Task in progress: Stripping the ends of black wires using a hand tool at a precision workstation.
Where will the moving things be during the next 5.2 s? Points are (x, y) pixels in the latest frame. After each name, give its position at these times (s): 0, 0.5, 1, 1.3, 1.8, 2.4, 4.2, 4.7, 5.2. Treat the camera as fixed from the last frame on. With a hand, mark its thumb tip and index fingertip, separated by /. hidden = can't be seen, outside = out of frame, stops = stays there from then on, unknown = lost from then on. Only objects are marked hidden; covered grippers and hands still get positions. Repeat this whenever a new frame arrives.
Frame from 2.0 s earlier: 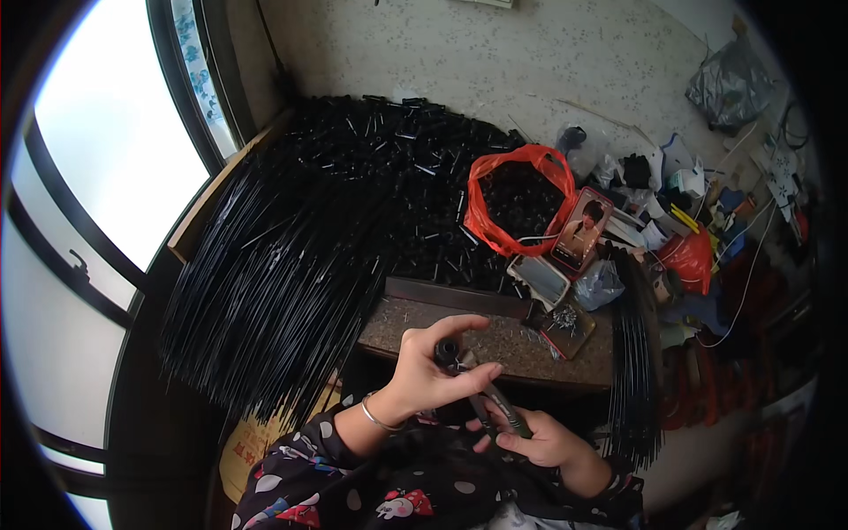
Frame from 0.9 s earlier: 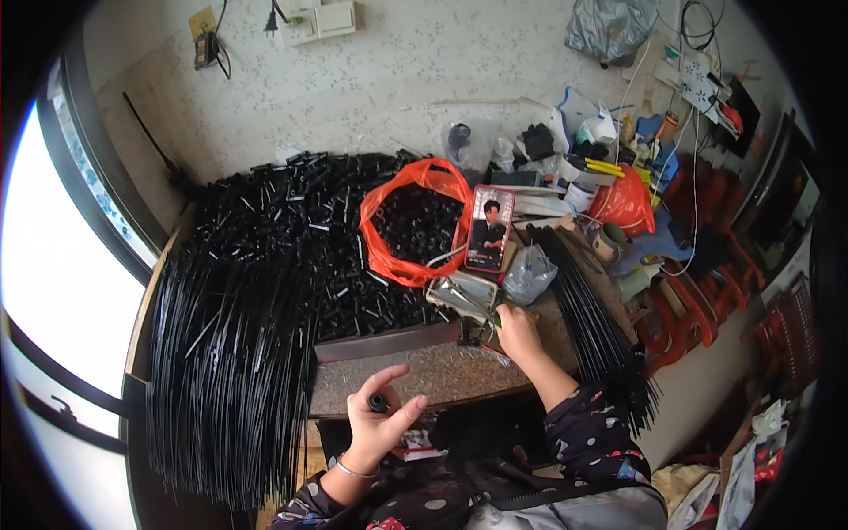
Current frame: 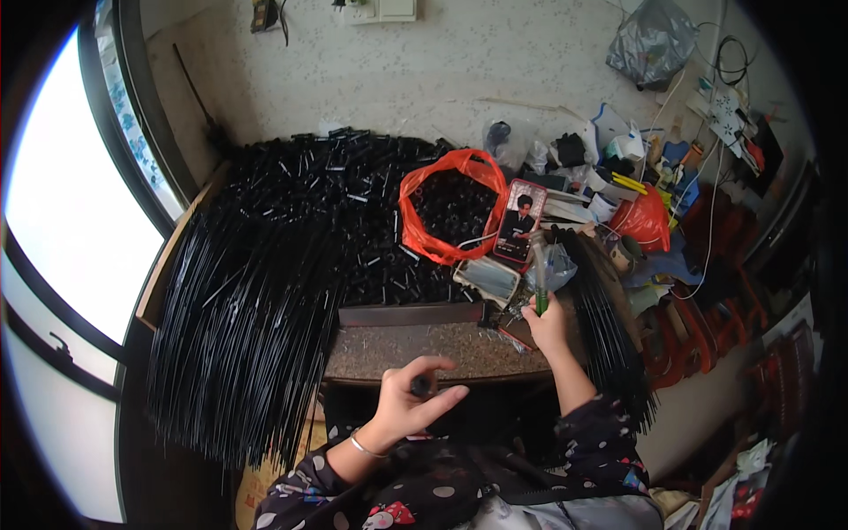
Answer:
green-handled pincers: (539, 276) (530, 322) (534, 323) (516, 328) (522, 366) (451, 407) (460, 353) stops
black rib bundle with plastic hub: (423, 388) (440, 388) (446, 400) (435, 386) (441, 382) (401, 372) (392, 394) (632, 296) (617, 303)
left hand: (461, 390)/(454, 365) (487, 393)/(460, 337) (488, 405)/(468, 349) (480, 394)/(455, 340) (480, 400)/(459, 336) (449, 386)/(435, 347) (214, 351)/(266, 292) (342, 358)/(327, 352) (312, 316)/(303, 320)
right hand: (521, 309)/(532, 301) (471, 370)/(482, 359) (478, 354)/(493, 347) (460, 389)/(466, 370) (448, 389)/(467, 369) (478, 437)/(454, 407) (459, 418)/(462, 373) (643, 323)/(651, 315) (627, 320)/(635, 316)

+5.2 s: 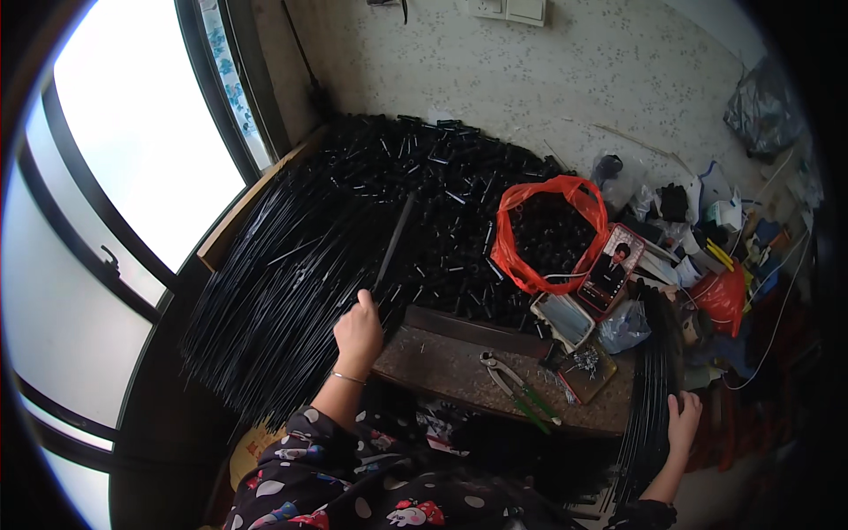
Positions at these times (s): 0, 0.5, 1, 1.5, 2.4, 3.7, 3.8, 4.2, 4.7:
bunch of thin black metal ribs: (391, 258) (310, 161) (255, 243) (256, 241) (299, 199) (491, 252) (457, 251) (506, 212) (516, 253)
left hand: (374, 305)/(364, 306) (310, 177)/(300, 181) (257, 277)/(248, 271) (251, 288)/(245, 283) (283, 232)/(273, 234) (502, 298)/(500, 265) (471, 317)/(482, 285) (271, 294)/(270, 295) (316, 266)/(323, 273)
right hand: (676, 399)/(684, 396) (532, 426)/(539, 406) (510, 407)/(516, 385) (511, 407)/(518, 387) (506, 402)/(512, 384) (461, 376)/(464, 353) (479, 375)/(468, 370) (506, 363)/(493, 353) (515, 361)/(498, 354)

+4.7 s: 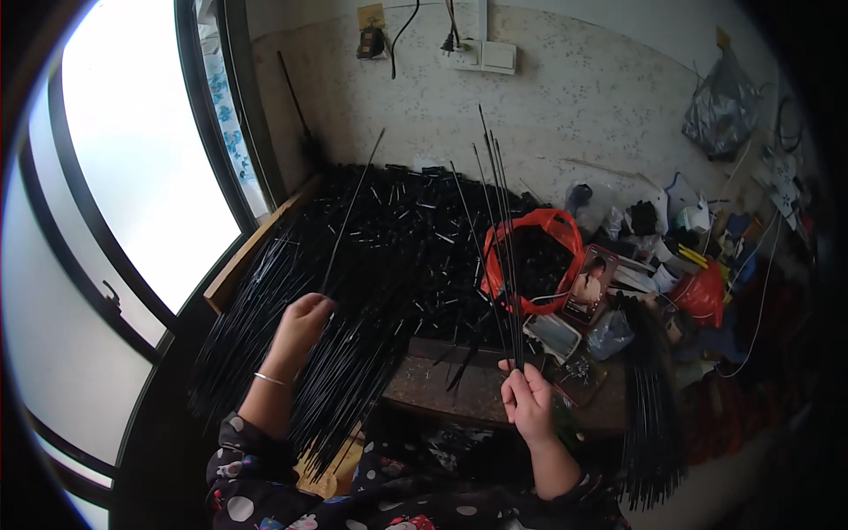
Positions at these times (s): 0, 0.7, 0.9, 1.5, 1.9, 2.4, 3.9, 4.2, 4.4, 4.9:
bunch of thin black metal ribs: (507, 278) (661, 287) (618, 275) (422, 290) (415, 281) (482, 278) (477, 385) (478, 377) (481, 385) (475, 373)
left hand: (329, 303)/(336, 309) (494, 331)/(500, 335) (505, 332)/(511, 321) (450, 316)/(463, 309) (400, 327)/(407, 330) (287, 329)/(281, 330) (474, 425)/(481, 408) (467, 436)/(496, 405) (470, 441)/(488, 436) (474, 438)/(491, 422)
right hand: (516, 371)/(501, 367) (617, 350)/(600, 345) (596, 336)/(583, 334) (455, 401)/(468, 382) (441, 399)/(426, 385) (484, 387)/(475, 376) (535, 318)/(497, 321) (551, 381)/(498, 394) (506, 355)/(486, 366) (472, 435)/(464, 412)

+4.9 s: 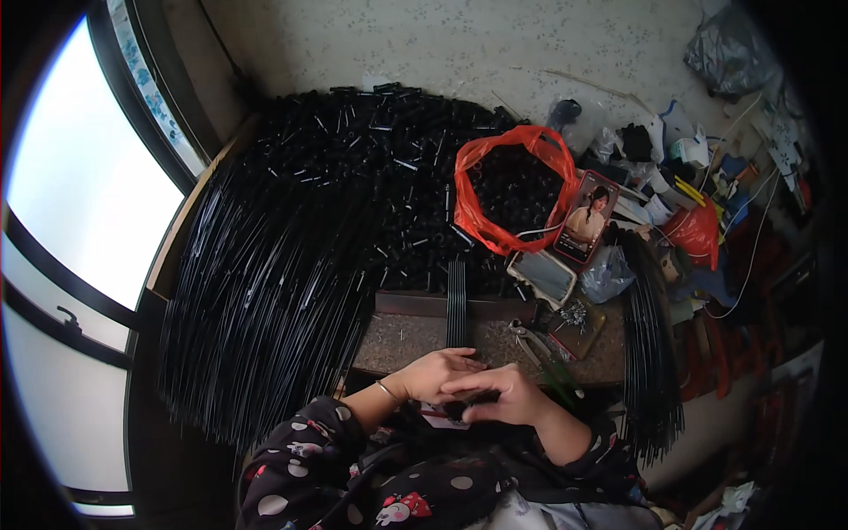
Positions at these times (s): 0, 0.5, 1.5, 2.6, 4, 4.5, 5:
bunch of thin black metal ribs: (457, 331) (456, 344) (470, 332) (460, 334) (447, 348) stops
left hand: (464, 402)/(480, 381) (463, 404)/(487, 383) (488, 395)/(502, 378) (502, 388)/(508, 372) (436, 399)/(457, 366) (448, 408)/(456, 363) (449, 409)/(456, 364)
right hand: (462, 416)/(450, 388) (478, 422)/(458, 396) (540, 282)/(541, 281) (540, 389)/(531, 379) (544, 274)/(547, 271) (486, 303)/(477, 299) (478, 301)/(469, 298)

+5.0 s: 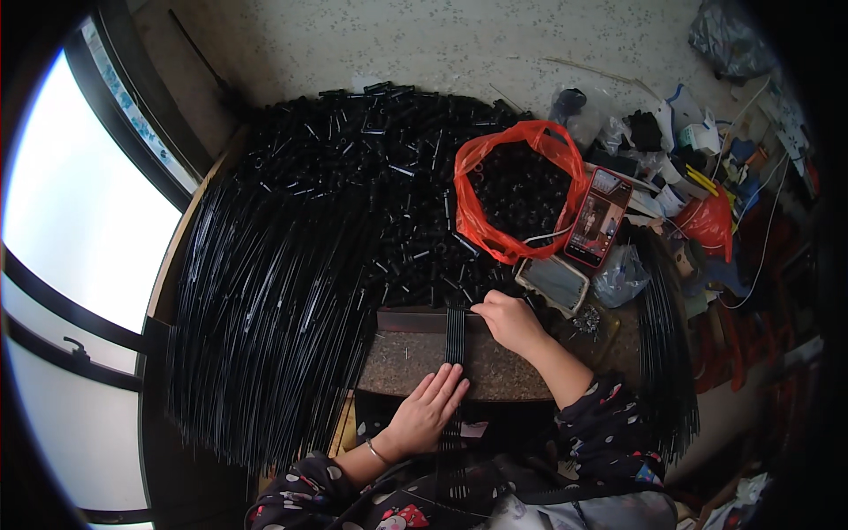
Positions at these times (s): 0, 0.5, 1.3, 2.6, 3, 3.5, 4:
right hand: (485, 312)/(475, 309) (485, 307)/(477, 307) (487, 311)/(479, 307) (512, 317)/(502, 312) (502, 314)/(494, 311) (552, 285)/(554, 280) (502, 313)/(493, 309)

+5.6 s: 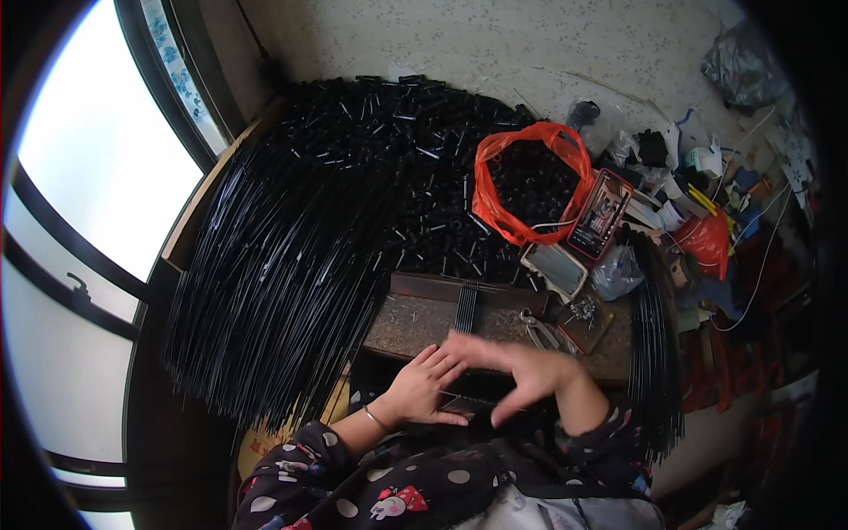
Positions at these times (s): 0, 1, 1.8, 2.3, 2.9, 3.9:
bunch of thin black metal ribs: (462, 331) (458, 354) (524, 342) (492, 375) (483, 371) (480, 392)
black plastic runner tube: hidden hidden hidden hidden (426, 150) (445, 329)
left hand: (467, 421)/(471, 357) (400, 294)/(417, 313) (527, 361)/(525, 318) (442, 210)/(434, 200) (433, 161)/(430, 154) (460, 326)/(463, 332)
right hand: (490, 393)/(464, 334) (474, 379)/(461, 358) (505, 363)/(493, 353) (500, 357)/(490, 353) (490, 350)/(480, 348) (484, 375)/(481, 372)

